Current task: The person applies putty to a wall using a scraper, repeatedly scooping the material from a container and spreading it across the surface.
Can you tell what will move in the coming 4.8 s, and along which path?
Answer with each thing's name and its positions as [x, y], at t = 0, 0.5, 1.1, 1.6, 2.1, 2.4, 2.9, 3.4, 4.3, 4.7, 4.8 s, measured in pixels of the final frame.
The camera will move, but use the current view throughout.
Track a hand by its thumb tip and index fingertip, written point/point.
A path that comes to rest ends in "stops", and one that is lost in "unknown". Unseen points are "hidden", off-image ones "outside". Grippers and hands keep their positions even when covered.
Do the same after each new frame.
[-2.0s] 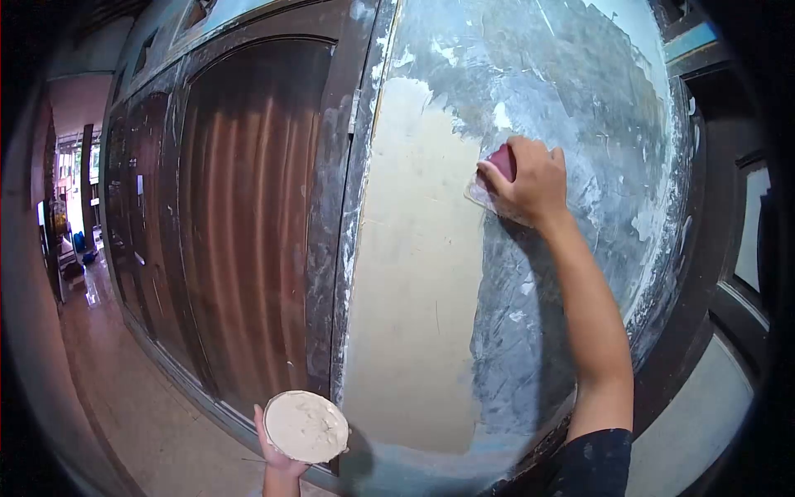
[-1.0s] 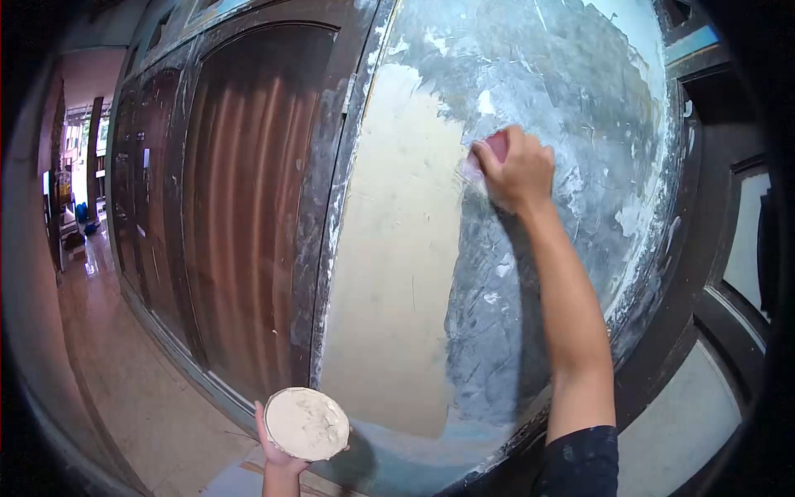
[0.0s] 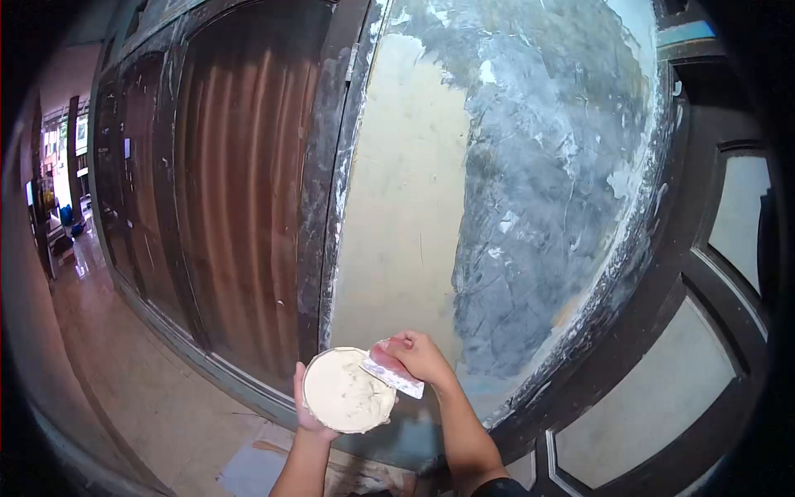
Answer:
round putty container: [349, 390] [340, 375] [363, 364] [368, 373] [372, 375] [361, 392] [320, 398] [327, 405] [308, 401] [312, 398] [314, 397]
red putty scraper: [391, 370] [416, 354] [428, 364] [428, 371] [434, 374] [441, 377] [503, 356] [462, 399] [457, 395] [457, 395] [463, 389]
left hand: [296, 362]/[351, 353] [294, 342]/[355, 344] [320, 325]/[379, 332] [329, 331]/[387, 343] [330, 341]/[388, 344] [314, 363]/[373, 360] [271, 386]/[319, 367] [277, 395]/[322, 376] [258, 389]/[303, 369] [261, 384]/[309, 367] [268, 381]/[316, 368]
right hand: [381, 346]/[387, 345] [432, 362]/[428, 352] [430, 391]/[421, 381] [430, 395]/[417, 388] [436, 397]/[429, 388] [451, 398]/[443, 387] [507, 359]/[512, 354] [466, 402]/[466, 398] [461, 398]/[461, 397] [463, 397]/[463, 397] [468, 392]/[467, 393]

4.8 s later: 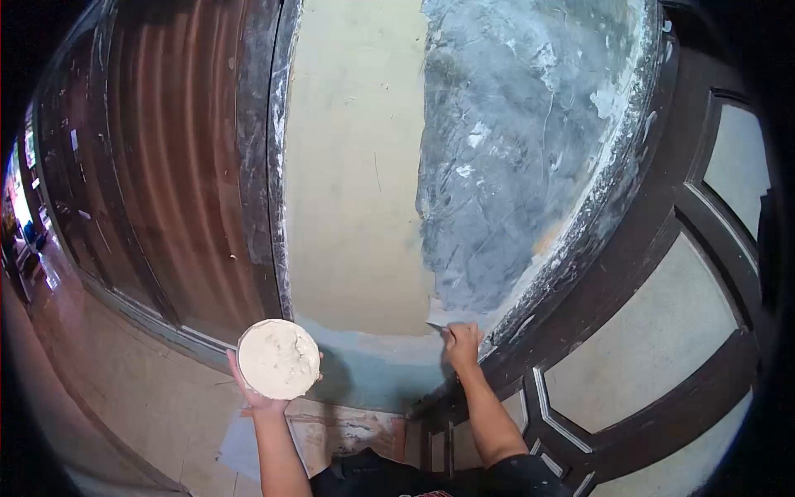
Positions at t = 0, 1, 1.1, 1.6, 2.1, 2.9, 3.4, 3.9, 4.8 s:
round putty container: [278, 359] [300, 353] [302, 352] [324, 347] [329, 332] [314, 346] [300, 353] stops
red putty scraper: [441, 328] [434, 332] [439, 321] [404, 315] [400, 322] [444, 326] [443, 316] stops
left hand: [227, 350]/[275, 325] [246, 340]/[301, 320] [247, 338]/[303, 318] [265, 326]/[323, 309] [273, 305]/[329, 293] [260, 329]/[312, 313] [244, 336]/[301, 318] [249, 334]/[305, 318] [243, 339]/[299, 321]
right hand: [446, 331]/[445, 332] [441, 338]/[437, 336] [447, 325]/[444, 321] [419, 343]/[405, 331] [413, 361]/[396, 347] [452, 325]/[457, 324] [446, 318]/[450, 317] stops

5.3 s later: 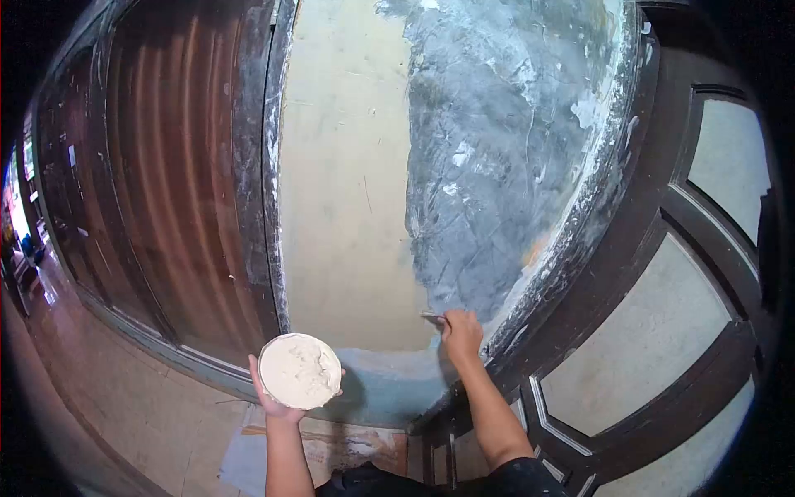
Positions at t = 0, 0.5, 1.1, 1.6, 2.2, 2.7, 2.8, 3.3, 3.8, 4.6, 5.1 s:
round putty container: [301, 372] [332, 349] [338, 349] [336, 369] [316, 370] [316, 370] [316, 371] [313, 373] [304, 370] [330, 349] [346, 343]
red putty scraper: [436, 319] [395, 339] [393, 350] [431, 314] [440, 323] [436, 316] [438, 311] [434, 330] [436, 326] [424, 310] [413, 335]
left hand: [248, 356]/[302, 339] [277, 324]/[332, 314] [288, 324]/[340, 316] [286, 348]/[341, 338] [266, 354]/[317, 339] [266, 355]/[316, 340] [266, 355]/[314, 341] [261, 356]/[315, 341] [256, 355]/[307, 340] [273, 326]/[330, 312] [292, 316]/[349, 307]
right hand: [443, 322]/[445, 319] [409, 365]/[398, 357] [404, 379]/[389, 368] [445, 330]/[440, 321] [445, 324]/[449, 322] [441, 318]/[445, 318] [443, 312]/[446, 310] [442, 331]/[443, 329] [441, 328]/[443, 327] [441, 323]/[432, 312] [425, 368]/[415, 357]

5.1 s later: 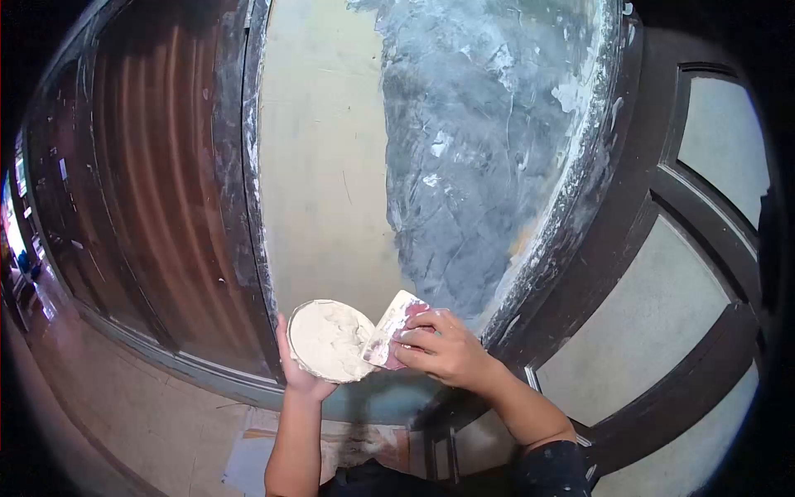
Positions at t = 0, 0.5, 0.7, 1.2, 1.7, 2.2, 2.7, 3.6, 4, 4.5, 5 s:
round putty container: [332, 340] [343, 348] [333, 356] [312, 362] [303, 359] [291, 360] [296, 355] [335, 344] [350, 342] stops
red putty scraper: [396, 329] [399, 335] [434, 298] [427, 304] [426, 304] [427, 286] [431, 278] [396, 323] [409, 320] [441, 290] [438, 288]
left hand: [277, 315]/[334, 303] [292, 324]/[345, 314] [281, 334]/[333, 324] [259, 343]/[308, 330] [249, 340]/[303, 325] [237, 342]/[289, 326] [241, 336]/[296, 321] [274, 315]/[337, 302] [290, 314]/[349, 302] [295, 313]/[350, 299] [292, 326]/[344, 307]
right hand: [411, 363]/[399, 351] [422, 355]/[409, 344] [449, 304]/[445, 297] [435, 302]/[439, 302] [431, 305]/[435, 302] [434, 287]/[439, 287] [446, 282]/[445, 275] [410, 357]/[396, 344] [431, 346]/[413, 333] [451, 289]/[455, 283] [440, 291]/[446, 287]

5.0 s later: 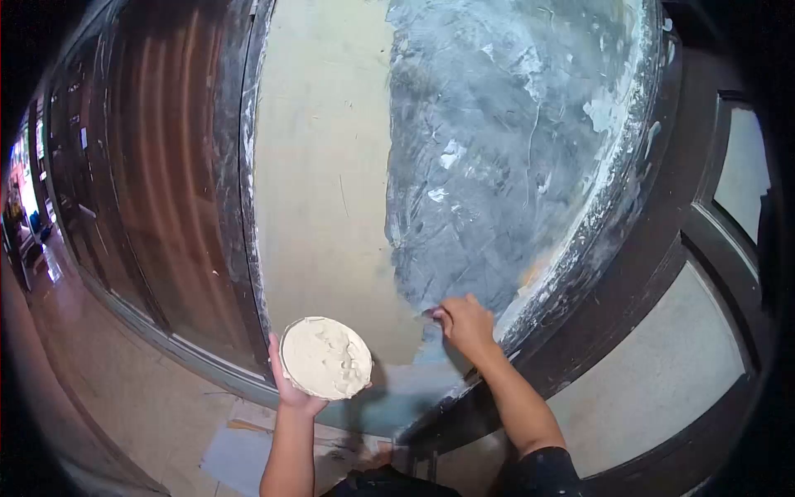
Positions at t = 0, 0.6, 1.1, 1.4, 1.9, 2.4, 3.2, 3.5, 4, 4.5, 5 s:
round putty container: [325, 358] [326, 358] [320, 355] [317, 354] [326, 356] [338, 357] [348, 363] [337, 363] [328, 360] [328, 360] [323, 364]
red putty scraper: [435, 312] [427, 329] [427, 311] [427, 337] [435, 311] [404, 329] [405, 334] [436, 299] [428, 297] [424, 285] [420, 307]
left hand: [268, 335]/[327, 322] [271, 337]/[326, 324] [267, 329]/[321, 320] [265, 327]/[318, 320] [273, 329]/[327, 322] [280, 323]/[348, 316] [290, 326]/[354, 320] [282, 332]/[347, 326] [271, 333]/[331, 323] stops
right hand: [437, 316]/[444, 312] [434, 328]/[437, 325] [432, 316]/[434, 312] [432, 337]/[434, 334] [445, 313]/[448, 309] [416, 364]/[402, 350] [427, 346]/[418, 337] [450, 299]/[452, 292] [436, 296]/[440, 290] [437, 282]/[440, 280] [431, 305]/[432, 301]

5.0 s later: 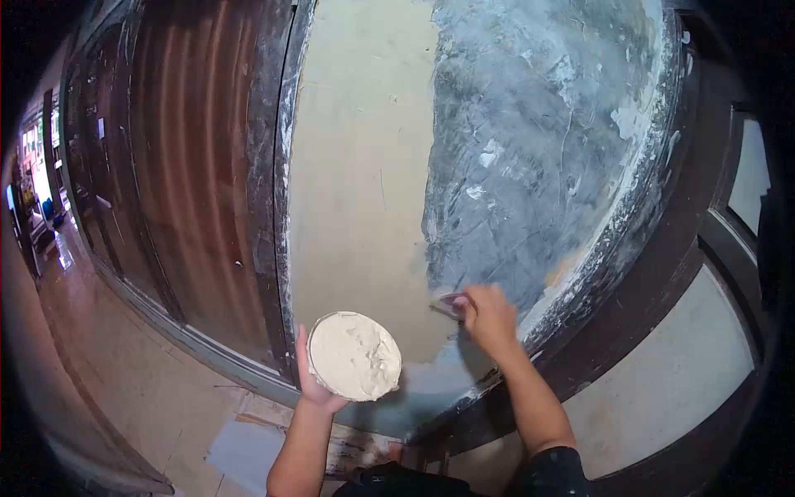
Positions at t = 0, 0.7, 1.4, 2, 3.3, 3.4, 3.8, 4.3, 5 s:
round putty container: [354, 357] [344, 361] [348, 358] [343, 355] [349, 357] [351, 352] [363, 335] [368, 336] [368, 340]
red putty scraper: [451, 303] [454, 295] [448, 311] [457, 299] [465, 266] [481, 260] [455, 306] [444, 311] [477, 272]
left hand: [299, 327]/[359, 318] [288, 333]/[349, 324] [292, 332]/[349, 322] [288, 331]/[344, 322] [292, 329]/[352, 321] [293, 324]/[354, 315] [292, 299]/[373, 288] [303, 295]/[380, 291] [305, 303]/[378, 298]
right hand: [462, 302]/[462, 298] [471, 291]/[474, 290] [456, 313]/[460, 309] [472, 294]/[476, 293] [482, 266]/[482, 262] [503, 264]/[500, 256] [470, 340]/[457, 329] [460, 348]/[447, 334] [488, 274]/[494, 259]

